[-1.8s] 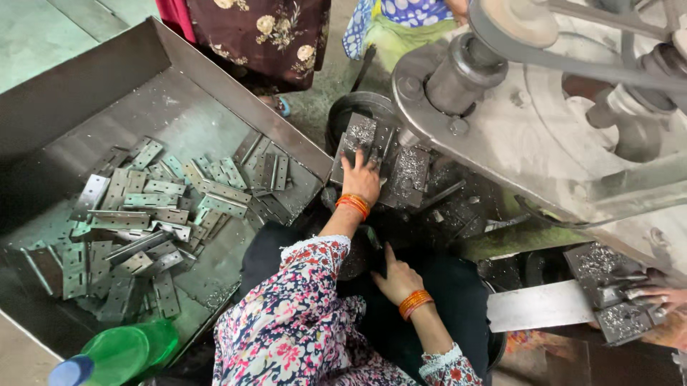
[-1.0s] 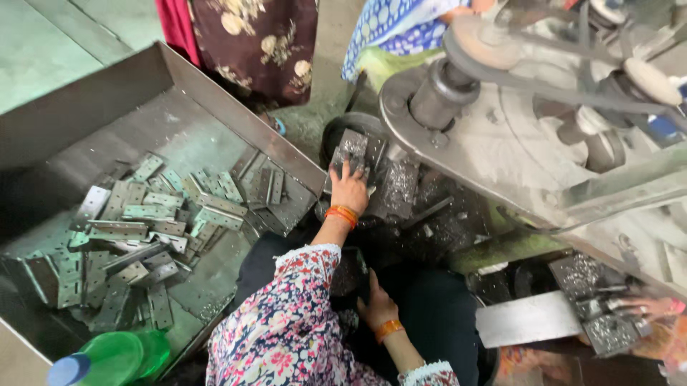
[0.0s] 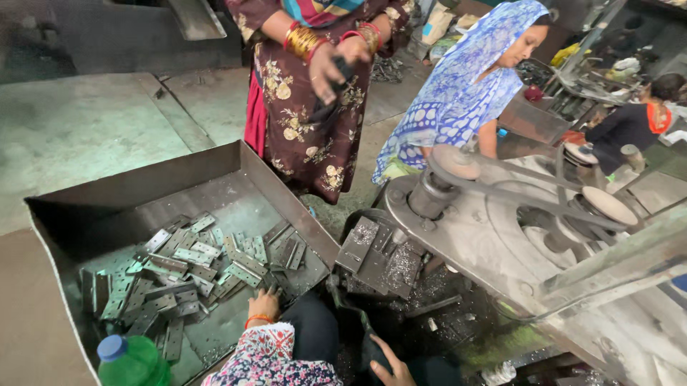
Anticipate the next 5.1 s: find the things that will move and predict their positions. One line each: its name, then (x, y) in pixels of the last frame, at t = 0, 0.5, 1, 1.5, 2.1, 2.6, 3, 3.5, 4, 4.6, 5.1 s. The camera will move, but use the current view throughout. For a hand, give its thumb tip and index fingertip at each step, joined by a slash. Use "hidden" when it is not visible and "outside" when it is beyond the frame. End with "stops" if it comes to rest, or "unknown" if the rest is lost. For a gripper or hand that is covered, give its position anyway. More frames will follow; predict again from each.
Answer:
metal hinge: hidden (270, 284) (268, 281) (269, 281) (272, 278) (362, 261) (370, 252) (372, 248) stops
cloth-wrapped machine lever: (372, 352) (370, 345) (369, 343) (361, 349) (361, 350) (366, 358) (367, 342) (356, 357) (366, 333) (360, 348) (352, 367)
left hand: (279, 308)/(283, 286) (274, 301)/(276, 289) (274, 289)/(247, 281) (263, 286)/(232, 275) (277, 283)/(261, 270) (360, 273)/(360, 253) (357, 283)/(359, 269) (361, 272)/(362, 266) (361, 274)/(361, 271) (360, 270)/(361, 265) (364, 265)/(368, 256)
right hand: (373, 361)/(373, 336) (372, 356)/(371, 331) (370, 355)/(372, 330) (362, 366)/(363, 337) (361, 365)/(363, 336) (359, 369)/(364, 338) (363, 359)/(374, 325) (350, 381)/(373, 354) (363, 347)/(381, 336) (354, 370)/(374, 352) (348, 382)/(367, 361)

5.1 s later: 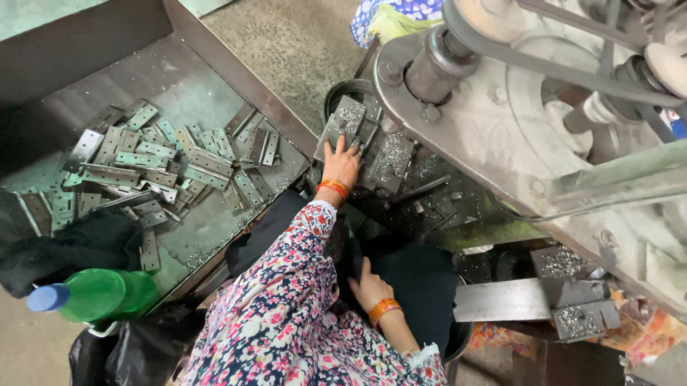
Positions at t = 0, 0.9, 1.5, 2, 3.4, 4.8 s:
metal hinge: (366, 137) (366, 128) (361, 136) (364, 157) (383, 165) (358, 149)
cloth-wrapped machine lever: (353, 261) (356, 250) (356, 247) (361, 243) hidden (362, 236)
left hand: (356, 159)/(360, 148) (359, 152)/(360, 143) (350, 158)/(351, 149) (341, 183)/(346, 167) (354, 162)/(360, 151) (355, 172)/(350, 169)
right hand: (351, 275)/(367, 253) (352, 268)/(369, 241) (353, 265)/(369, 240) (356, 254)/(372, 233) (397, 182)/(407, 173) (360, 250)/(375, 229)

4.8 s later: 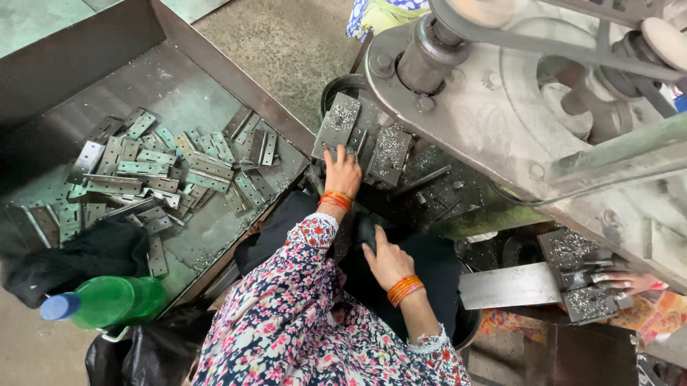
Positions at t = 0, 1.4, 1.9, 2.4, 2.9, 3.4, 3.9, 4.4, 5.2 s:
metal hinge: (359, 146) (366, 140) (363, 139) (364, 135) (365, 131) (366, 132) (363, 127) stops
cloth-wrapped machine lever: (366, 233) (360, 259) (366, 249) (352, 267) (358, 260) (362, 263) (361, 249) stops
left hand: (357, 169)/(352, 167) (356, 160)/(356, 152) (357, 163)/(358, 150) (358, 160)/(358, 147) (360, 154)/(361, 141) (355, 157)/(355, 142) (266, 207)/(253, 192) (246, 220)/(242, 207) (230, 217)/(217, 205)
right hand: (365, 247)/(380, 226) (359, 280)/(374, 246) (363, 266)/(379, 238) (351, 285)/(369, 256) (357, 281)/(370, 248) (359, 281)/(375, 251) (364, 264)/(369, 243) (367, 266)/(372, 244) (369, 260)/(374, 239)

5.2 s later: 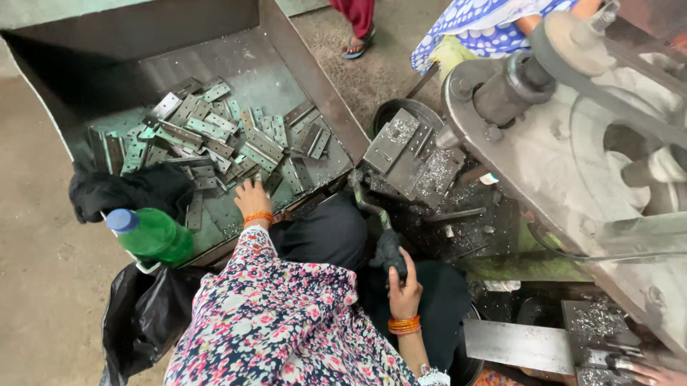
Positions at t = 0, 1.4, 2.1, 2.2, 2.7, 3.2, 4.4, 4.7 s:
metal hinge: (266, 184) (410, 172) (404, 172) (403, 170) (410, 160) (408, 161) (405, 154) (406, 155)
cloth-wrapped machine lever: (390, 253) (392, 262) (392, 257) (393, 258) (399, 258) (392, 262) (366, 259) (379, 251)
left hand: (265, 194)/(257, 180) (392, 203)/(407, 191) (379, 196)/(386, 178) (378, 193)/(383, 179) (390, 187)/(389, 180) (389, 188)/(388, 184) (392, 180)/(392, 174) (393, 180)/(393, 175)
right hand: (392, 268)/(401, 249) (389, 272)/(399, 254) (389, 270)/(399, 251) (389, 270)/(401, 251) (393, 269)/(410, 248) (384, 274)/(406, 254) (357, 271)/(382, 247) (369, 266)/(392, 242)

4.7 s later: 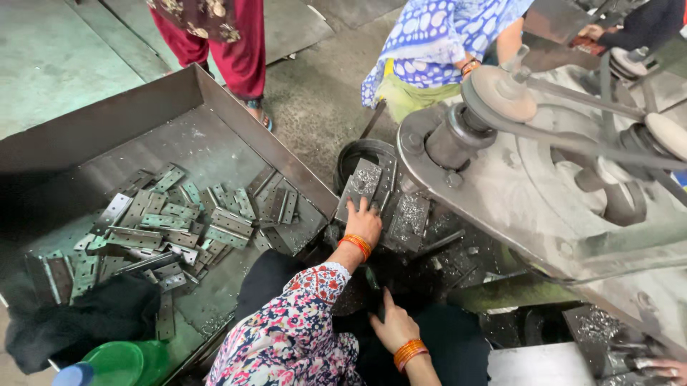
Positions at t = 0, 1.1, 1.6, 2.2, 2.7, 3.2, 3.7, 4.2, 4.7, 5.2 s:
metal hinge: (382, 199) (390, 188) (381, 196) (385, 187) (387, 180) (388, 191) stops
handful of small yellow snack pieces: hidden (311, 166) (311, 166) (311, 166) (311, 166) (311, 179) (311, 191) (328, 213) outside hidden
left hand: (375, 224)/(373, 219) (383, 213)/(381, 207) (374, 221)/(372, 215) (379, 216)/(378, 210) (388, 206)/(383, 194) (292, 156)/(311, 136) (284, 164)/(296, 146) (296, 172)/(329, 151) (443, 308)/(555, 312) outside

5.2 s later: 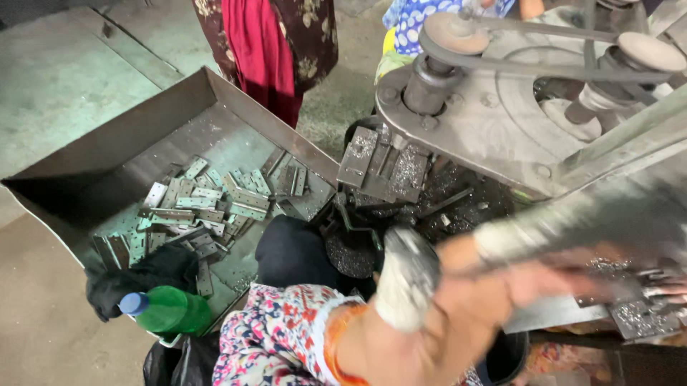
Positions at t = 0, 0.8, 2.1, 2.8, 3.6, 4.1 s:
metal hinge: (382, 160) (379, 174) (384, 164) (385, 165) (384, 160) (378, 177)
cloth-wrapped machine lever: hidden (377, 247) (377, 272) (375, 273) (375, 276) (376, 254)
left hand: (391, 222)/(519, 206) (371, 197)/(371, 182) (378, 189)/(376, 177) (377, 186)/(377, 175) (379, 183)/(380, 171) (370, 208)/(367, 203)
right hand: (376, 281)/(389, 255) (373, 258)/(384, 239) (372, 288)/(386, 255) (370, 289)/(384, 259) (370, 294)/(385, 263) (374, 272)/(389, 243)

